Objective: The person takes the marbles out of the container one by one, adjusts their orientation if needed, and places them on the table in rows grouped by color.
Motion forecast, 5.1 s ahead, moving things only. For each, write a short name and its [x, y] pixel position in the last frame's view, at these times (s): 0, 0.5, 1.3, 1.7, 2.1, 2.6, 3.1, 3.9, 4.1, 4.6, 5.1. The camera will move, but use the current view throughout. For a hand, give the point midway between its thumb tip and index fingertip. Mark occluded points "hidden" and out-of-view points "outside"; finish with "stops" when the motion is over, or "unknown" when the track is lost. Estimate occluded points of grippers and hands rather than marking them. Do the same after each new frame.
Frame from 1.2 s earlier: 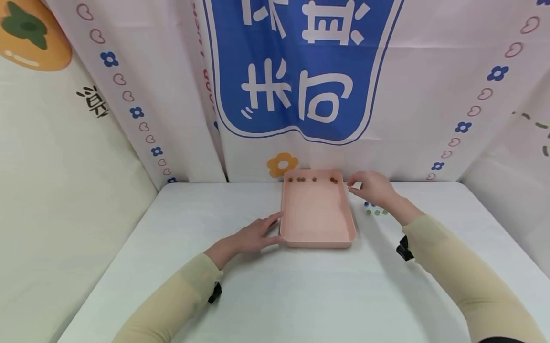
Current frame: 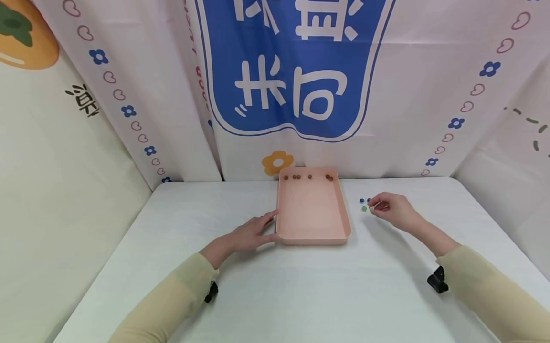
brown glass marble: [331, 178] [331, 178] [331, 178] [331, 178] [331, 178] [331, 178] [331, 178] [332, 180] [332, 178] [341, 180] [349, 192]
right hand: [363, 209] [359, 214] [358, 211] [350, 187] [326, 180] [318, 178] [319, 181] [322, 184] [323, 181] [331, 180] [340, 192]

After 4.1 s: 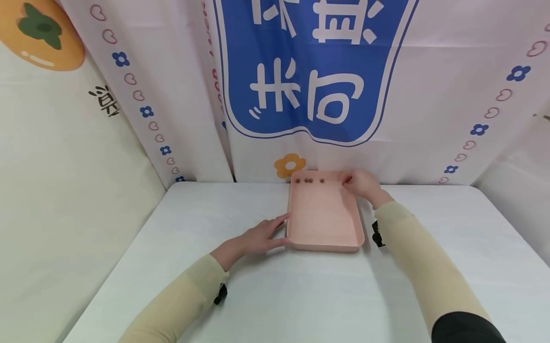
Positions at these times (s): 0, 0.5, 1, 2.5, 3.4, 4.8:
brown glass marble: [345, 182] [354, 184] [363, 198] [390, 223] stops
right hand: [336, 185] [344, 185] [353, 197] [380, 224] [356, 192] [336, 186]

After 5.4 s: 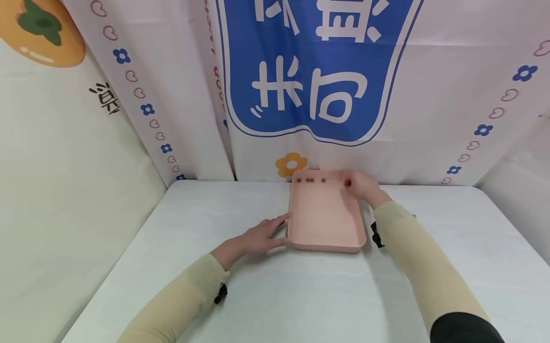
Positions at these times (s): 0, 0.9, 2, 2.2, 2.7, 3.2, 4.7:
brown glass marble: [347, 183] [364, 195] [404, 221] [403, 223] stops
right hand: [339, 188] [355, 195] [393, 220] [394, 222] [391, 225] [392, 210] [313, 177]

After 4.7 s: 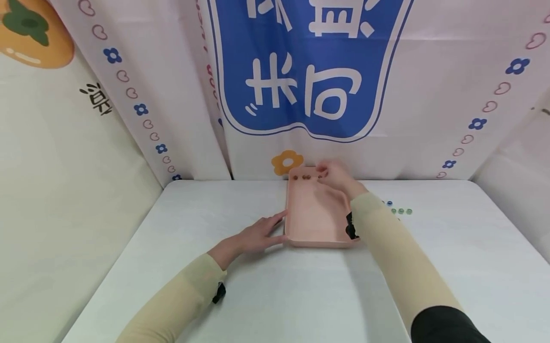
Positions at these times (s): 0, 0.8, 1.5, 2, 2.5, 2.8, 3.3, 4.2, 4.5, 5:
brown glass marble: [320, 177] [320, 177] [317, 183] [324, 175] [337, 185] [346, 192] [378, 202] [410, 215] [407, 219] [407, 220]
right hand: [310, 175] [311, 182] [311, 186] [315, 177] [328, 187] [338, 194] [368, 203] [399, 216] [397, 219] [396, 221]

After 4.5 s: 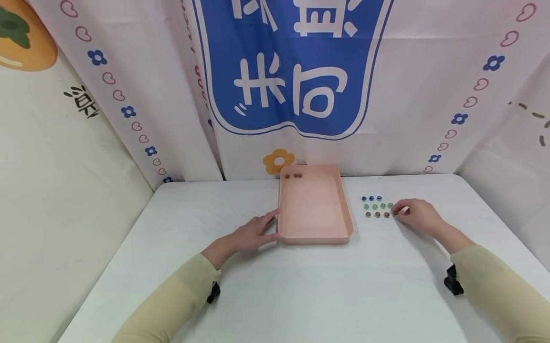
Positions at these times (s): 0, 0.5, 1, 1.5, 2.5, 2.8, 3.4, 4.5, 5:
brown glass marble: [300, 175] [300, 175] [300, 175] [300, 175] [300, 175] [300, 175] [300, 175] [306, 177] [312, 182]
right hand: [386, 214] [385, 216] [380, 194] [333, 169] [292, 173] [286, 177] [291, 178] [299, 179] [303, 183]

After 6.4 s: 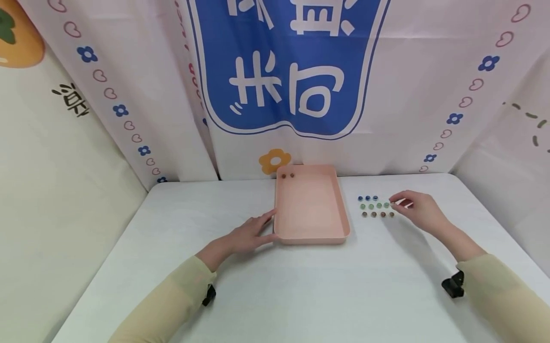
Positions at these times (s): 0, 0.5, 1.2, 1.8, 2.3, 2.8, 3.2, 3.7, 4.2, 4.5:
brown glass marble: [392, 203] [403, 209] [400, 214] stops
right hand: [384, 204] [394, 210] [391, 214] [395, 213] [364, 185] [316, 176] [293, 173] [286, 175] [283, 179] [281, 179]

